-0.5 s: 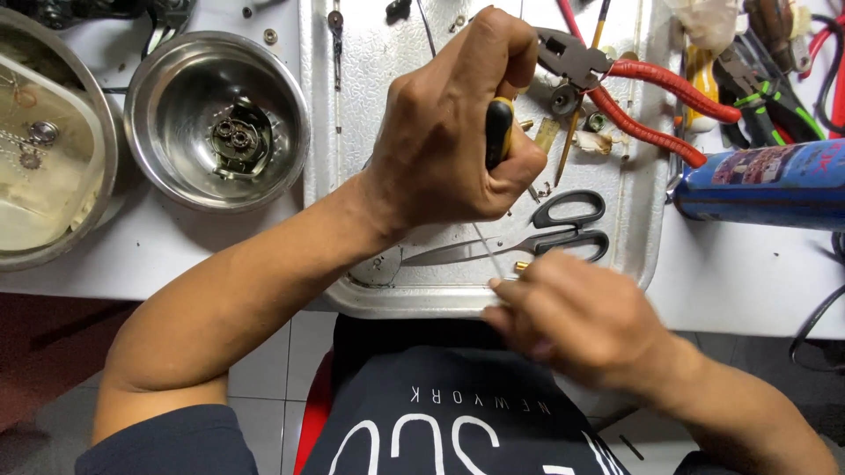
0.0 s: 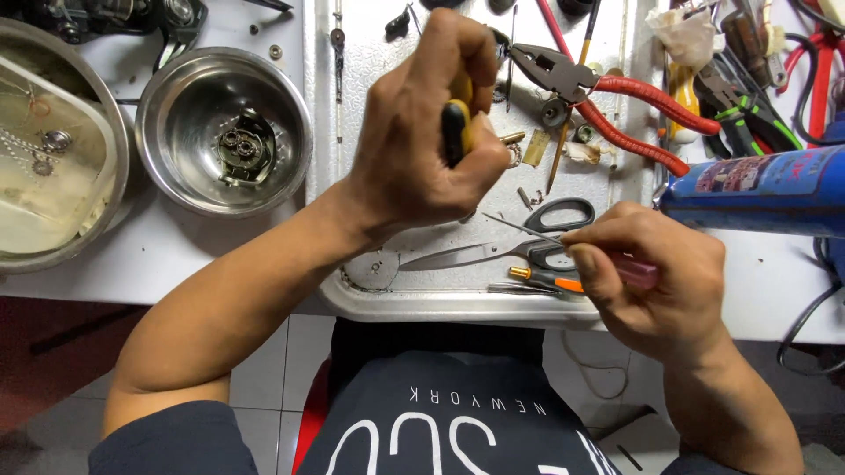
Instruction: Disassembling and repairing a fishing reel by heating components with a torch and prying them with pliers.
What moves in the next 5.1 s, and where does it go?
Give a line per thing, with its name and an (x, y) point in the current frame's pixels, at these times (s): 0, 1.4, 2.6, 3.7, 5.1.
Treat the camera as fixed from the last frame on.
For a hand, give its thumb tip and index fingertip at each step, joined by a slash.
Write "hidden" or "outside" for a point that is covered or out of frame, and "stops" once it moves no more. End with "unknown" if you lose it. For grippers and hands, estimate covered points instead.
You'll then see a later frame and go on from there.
yellow-handled needle-nose pliers: (457, 124) (378, 227) (405, 207) (415, 212) (343, 78)
thin red-handled screwdriver: (560, 241) (563, 211) (581, 213) (585, 214) (566, 205)
left hand: (472, 134)/(482, 88) (317, 242)/(322, 223) (390, 248)/(343, 182) (372, 179)/(357, 184) (348, 129)/(281, 92)
right hand: (583, 247)/(575, 245) (582, 235)/(584, 215) (576, 227)/(584, 202) (589, 225)/(594, 204) (579, 213)/(589, 185)

